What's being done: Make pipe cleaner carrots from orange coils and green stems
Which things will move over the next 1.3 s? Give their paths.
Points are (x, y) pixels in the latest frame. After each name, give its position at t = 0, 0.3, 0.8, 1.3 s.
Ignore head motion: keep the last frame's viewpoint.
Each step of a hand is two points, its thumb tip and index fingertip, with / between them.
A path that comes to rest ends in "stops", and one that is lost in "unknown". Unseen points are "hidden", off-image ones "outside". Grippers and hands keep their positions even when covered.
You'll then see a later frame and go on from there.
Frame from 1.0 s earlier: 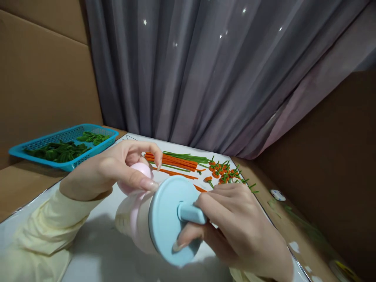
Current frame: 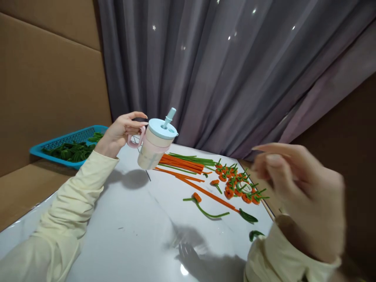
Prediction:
light blue straw cap: (198, 153) (197, 147) (201, 160) (192, 167)
right hand: (266, 157)/(258, 154) (204, 150)/(203, 144) (201, 160)/(201, 161) (192, 168)/(191, 169)

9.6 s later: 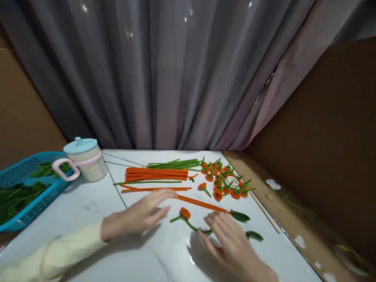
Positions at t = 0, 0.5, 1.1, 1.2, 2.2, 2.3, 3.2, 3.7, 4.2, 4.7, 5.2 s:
orange coil with long green stem: (185, 214) (187, 207) (186, 207) (186, 207) (181, 219) (181, 221) (181, 219) (180, 215) (183, 214) (187, 221) (185, 220)
left hand: (169, 206)/(176, 196) (181, 199)/(176, 209) (184, 200)/(182, 204) (183, 200)/(182, 200) (184, 201)/(184, 205) (185, 202)/(183, 205) (184, 208)/(182, 212) (183, 199)/(180, 207) (182, 206)/(182, 203) (182, 215)/(190, 202) (185, 210)/(189, 208)
right hand: (200, 232)/(199, 221) (190, 204)/(189, 209) (189, 200)/(189, 206) (189, 200)/(188, 206) (188, 204)/(185, 211) (187, 205)/(185, 212) (192, 200)/(189, 207) (187, 212)/(188, 211) (192, 214)/(187, 203) (198, 222)/(188, 215) (190, 219)/(186, 212)

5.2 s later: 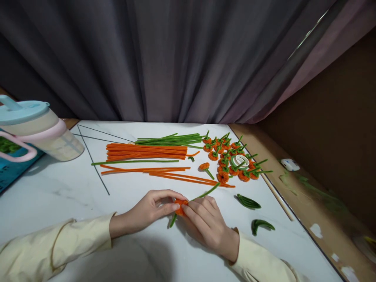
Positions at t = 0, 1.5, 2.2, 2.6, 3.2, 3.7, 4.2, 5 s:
orange coil with long green stem: (181, 206) (174, 193) (176, 207) (176, 211) (174, 210) (177, 201) (177, 203) (177, 211)
left hand: (179, 205)/(186, 200) (171, 194)/(180, 189) (180, 196)/(176, 208) (181, 201)/(174, 210) (182, 200)/(178, 205) (177, 199)/(181, 196) (179, 209)/(181, 198) (179, 216)/(184, 211)
right hand: (187, 216)/(181, 208) (195, 214)/(190, 204) (191, 201)/(186, 199) (179, 211)/(180, 208) (183, 216)/(180, 213) (187, 212)/(186, 221) (190, 213)/(189, 224) (182, 212)/(183, 209)

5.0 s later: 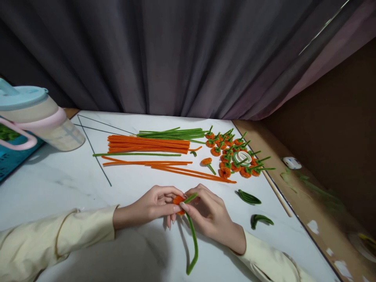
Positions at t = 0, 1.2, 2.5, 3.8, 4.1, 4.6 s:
orange coil with long green stem: (180, 204) (180, 200) (180, 209) (185, 198) stops
left hand: (182, 208)/(187, 204) (183, 192)/(192, 195) (183, 208)/(186, 220) (182, 197)/(183, 193) (184, 201)/(181, 199) (184, 201)/(181, 198)
right hand: (186, 205)/(186, 202) (187, 206)/(185, 211) (192, 204)/(182, 206) (200, 194)/(190, 199) (196, 197)/(191, 204) (200, 198)/(192, 207)

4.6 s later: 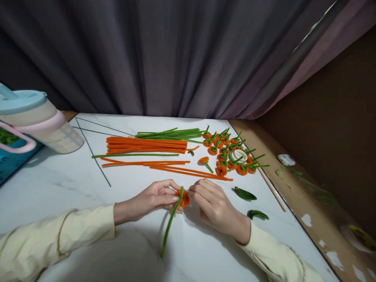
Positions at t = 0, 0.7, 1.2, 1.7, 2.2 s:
left hand: (182, 198)/(179, 195) (182, 199)/(181, 194) (179, 198)/(180, 195) (178, 194)/(185, 186) (180, 190)/(182, 185)
right hand: (197, 194)/(190, 204) (195, 196)/(189, 205) (199, 196)/(188, 203) (196, 191)/(186, 194) (191, 201)/(186, 203)

